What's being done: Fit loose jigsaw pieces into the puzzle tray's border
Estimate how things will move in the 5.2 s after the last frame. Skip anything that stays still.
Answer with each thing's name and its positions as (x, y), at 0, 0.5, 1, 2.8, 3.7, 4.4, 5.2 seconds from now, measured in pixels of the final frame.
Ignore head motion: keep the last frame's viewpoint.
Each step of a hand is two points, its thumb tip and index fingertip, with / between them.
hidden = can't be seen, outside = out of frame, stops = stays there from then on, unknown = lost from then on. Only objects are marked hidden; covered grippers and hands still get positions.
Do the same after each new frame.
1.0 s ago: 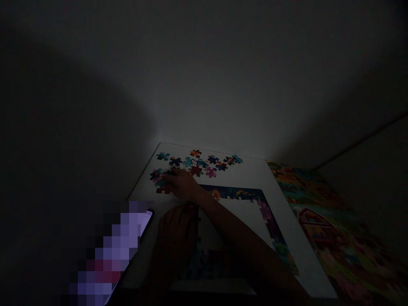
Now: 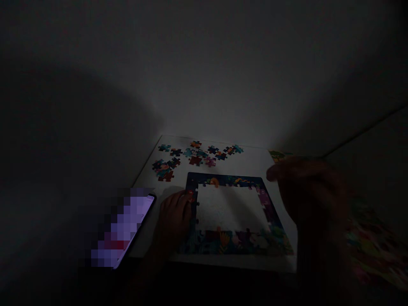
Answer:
teal and pink jigsaw piece: (166, 168) (166, 168) (166, 168) hidden hidden (187, 170) (198, 175)
left hand: (187, 204)/(192, 196) (187, 202)/(190, 193) (187, 203)/(190, 193) (181, 172)/(185, 166) (181, 170)/(180, 163) (189, 172)/(187, 162) (210, 184)/(204, 163)

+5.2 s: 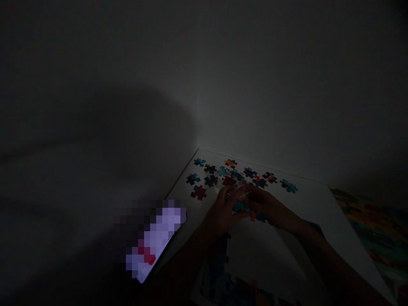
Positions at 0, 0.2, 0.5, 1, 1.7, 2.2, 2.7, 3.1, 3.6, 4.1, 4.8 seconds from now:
teal and pink jigsaw piece: (240, 205) (254, 194) (273, 194) (285, 198) stops
dark multicolored jigsaw piece: (211, 180) (211, 180) (211, 180) (211, 180) (211, 180) (211, 180) (211, 180) (211, 180) (212, 179) (226, 178) (243, 193)
left hand: (248, 215)/(244, 188) (245, 211)/(244, 188) (239, 208)/(243, 199) (237, 206)/(243, 200) (238, 206)/(242, 205) (238, 206)/(242, 205) (238, 206)/(242, 205) (239, 206)/(243, 206) (232, 204)/(242, 203) (219, 199)/(232, 193) (220, 198)/(233, 193)
right hand: (243, 199)/(235, 192) (255, 188)/(251, 187) (273, 189)/(273, 190) (282, 194)/(282, 195) (239, 169)/(236, 167) (227, 175)/(226, 168) (226, 176)/(226, 165) (215, 182)/(210, 175) (213, 185)/(212, 175) (225, 181)/(229, 173) (246, 197)/(249, 192)

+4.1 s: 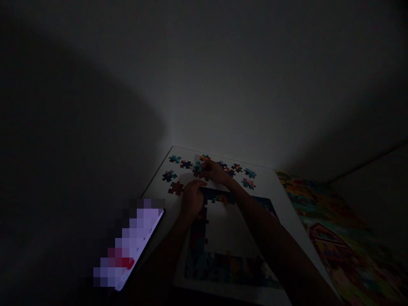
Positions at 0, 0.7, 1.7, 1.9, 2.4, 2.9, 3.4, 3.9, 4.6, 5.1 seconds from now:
dark multicolored jigsaw piece: (201, 173) (216, 183) (215, 202) (214, 205) stops
right hand: (200, 175)/(204, 167) (219, 187)/(221, 182) (219, 203)/(219, 200) (219, 204)/(216, 200) (216, 214)/(212, 205) (216, 214)/(212, 206) (215, 215)/(212, 208) (215, 214)/(214, 207) (214, 213)/(213, 203) (213, 214)/(216, 203)

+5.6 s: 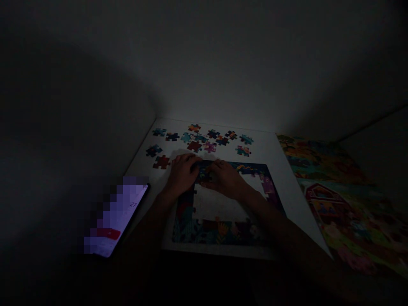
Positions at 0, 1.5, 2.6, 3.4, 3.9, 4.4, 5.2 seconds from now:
left hand: (196, 166)/(202, 160) (197, 169)/(206, 164) (188, 162)/(196, 160) (184, 159)/(190, 158) (184, 160)/(191, 159) (187, 206)/(194, 196) (191, 207)/(194, 197)
right hand: (201, 184)/(206, 175) (207, 176)/(204, 171) (225, 156)/(224, 154) (255, 151)/(254, 144) (246, 148)/(248, 147) (243, 148)/(245, 147) (269, 167)/(263, 163)

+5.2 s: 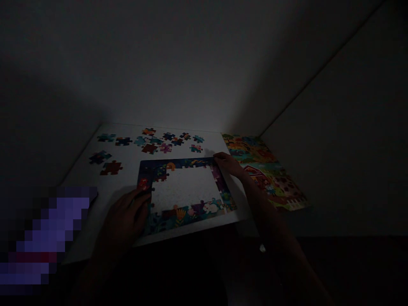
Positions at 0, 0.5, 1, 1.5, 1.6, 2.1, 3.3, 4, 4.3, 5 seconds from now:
left hand: (147, 205)/(151, 196) (148, 205)/(152, 196) (212, 217)/(215, 208) (215, 214)/(217, 206) (215, 213)/(216, 206) (215, 213)/(216, 206) (197, 222)/(204, 215) (140, 217)/(143, 204) stops
right hand: (215, 159)/(212, 157) (231, 206)/(228, 190) (233, 212)/(227, 204) (231, 210)/(226, 204) (231, 210)/(226, 204) (229, 212)/(223, 207) (229, 203)/(226, 200) (217, 175)/(217, 177) (187, 150)/(187, 151) (145, 164)/(140, 160)

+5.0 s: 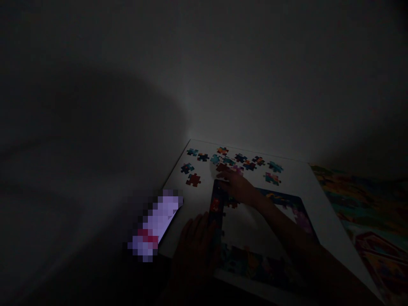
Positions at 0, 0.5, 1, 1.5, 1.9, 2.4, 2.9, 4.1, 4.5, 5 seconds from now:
dark red jigsaw piece: (193, 180) (193, 180) (195, 178) (207, 177) (233, 200) (234, 211) (231, 214) stops
left hand: (215, 241)/(216, 222) (214, 241)/(216, 222) (214, 240)/(216, 221) (214, 240)/(216, 221) (215, 240)/(216, 221) (214, 231)/(217, 223) (217, 231)/(223, 222) (219, 232)/(227, 220) stops
right hand: (220, 182)/(215, 177) (195, 185)/(200, 177) (195, 183)/(199, 175) (209, 180)/(212, 176) (233, 204)/(233, 193) (234, 213)/(229, 206) (231, 216)/(227, 206) (230, 218)/(224, 208) (235, 212)/(230, 206) (232, 214)/(228, 208)

